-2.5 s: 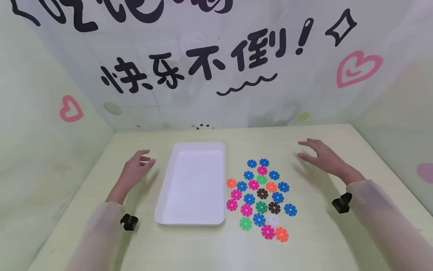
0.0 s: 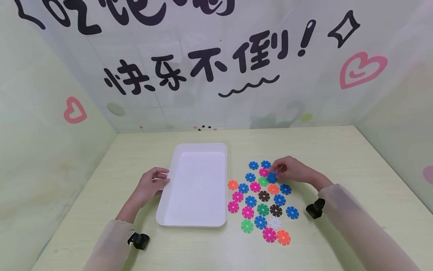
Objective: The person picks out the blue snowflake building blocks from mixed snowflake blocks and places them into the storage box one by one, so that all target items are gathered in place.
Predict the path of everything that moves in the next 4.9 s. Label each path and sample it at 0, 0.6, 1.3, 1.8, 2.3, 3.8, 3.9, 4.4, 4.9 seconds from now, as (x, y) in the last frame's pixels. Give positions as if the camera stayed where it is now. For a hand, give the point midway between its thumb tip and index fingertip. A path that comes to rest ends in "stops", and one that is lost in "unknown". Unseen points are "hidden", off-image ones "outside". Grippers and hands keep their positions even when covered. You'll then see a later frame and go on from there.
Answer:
blue snowflake block: (272, 178) (244, 175) (189, 175) (177, 185) (175, 192) stops
right hand: (274, 176) (244, 174) (188, 171) (176, 182) (175, 188) (241, 155) (249, 156) (267, 164) (267, 164)

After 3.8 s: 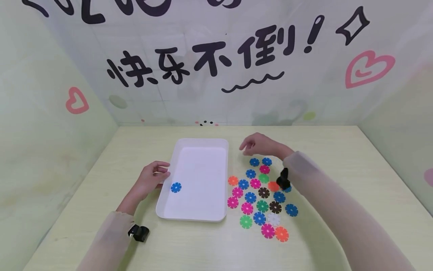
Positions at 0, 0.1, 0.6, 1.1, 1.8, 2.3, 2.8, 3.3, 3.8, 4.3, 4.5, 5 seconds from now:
blue snowflake block: (267, 161) (267, 161) (267, 161) (267, 161) (267, 161) (266, 161) (256, 160) (225, 161) (198, 159) (181, 163) (179, 168) (179, 176)
right hand: (243, 152) (251, 153) (269, 161) (268, 162) (269, 162) (269, 162) (258, 159) (225, 160) (197, 156) (181, 161) (179, 166) (179, 173)

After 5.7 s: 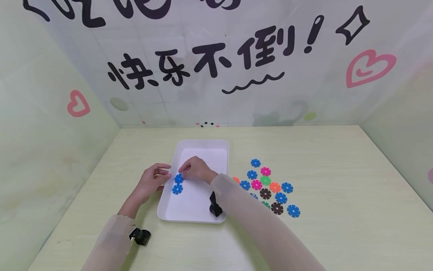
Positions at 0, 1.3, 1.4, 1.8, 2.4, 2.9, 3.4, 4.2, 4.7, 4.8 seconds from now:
blue snowflake block: (255, 163) (255, 163) (255, 163) (255, 163) (255, 162) (255, 162) (255, 162) (246, 161) (221, 156) (214, 154)
right hand: (180, 174) (232, 145) (239, 145) (256, 153) (256, 163) (256, 164) (257, 163) (247, 159) (222, 154) (215, 152)

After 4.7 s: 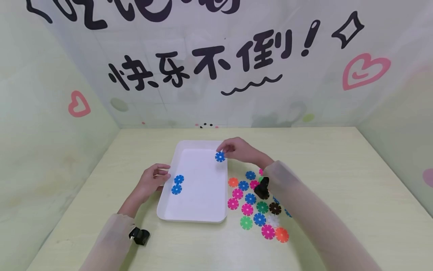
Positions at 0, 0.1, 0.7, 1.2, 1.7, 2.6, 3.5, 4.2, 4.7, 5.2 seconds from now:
blue snowflake block: (220, 157) (213, 155) (187, 159) (181, 166) (180, 169) stops
right hand: (221, 154) (214, 153) (188, 156) (182, 163) (182, 166) (189, 153) (246, 165) (251, 175) stops

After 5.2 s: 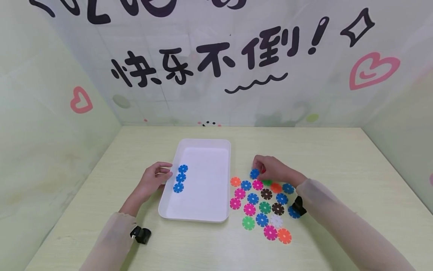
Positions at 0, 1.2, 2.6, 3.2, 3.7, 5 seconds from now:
blue snowflake block: (254, 174) (228, 161) (185, 156) (184, 159) stops
right hand: (257, 176) (229, 159) (187, 153) (187, 156) (188, 154) (239, 163)

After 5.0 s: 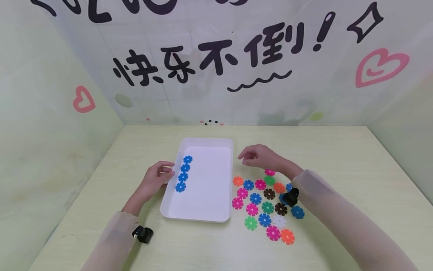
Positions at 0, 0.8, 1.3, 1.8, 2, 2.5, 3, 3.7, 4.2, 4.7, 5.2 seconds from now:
blue snowflake block: (248, 184) (248, 184) (248, 184) (248, 184) (248, 184) (245, 182) (220, 169) (189, 151) stops
right hand: (242, 162) (249, 186) (249, 186) (249, 188) (249, 187) (244, 181) (219, 166) (190, 147) stops

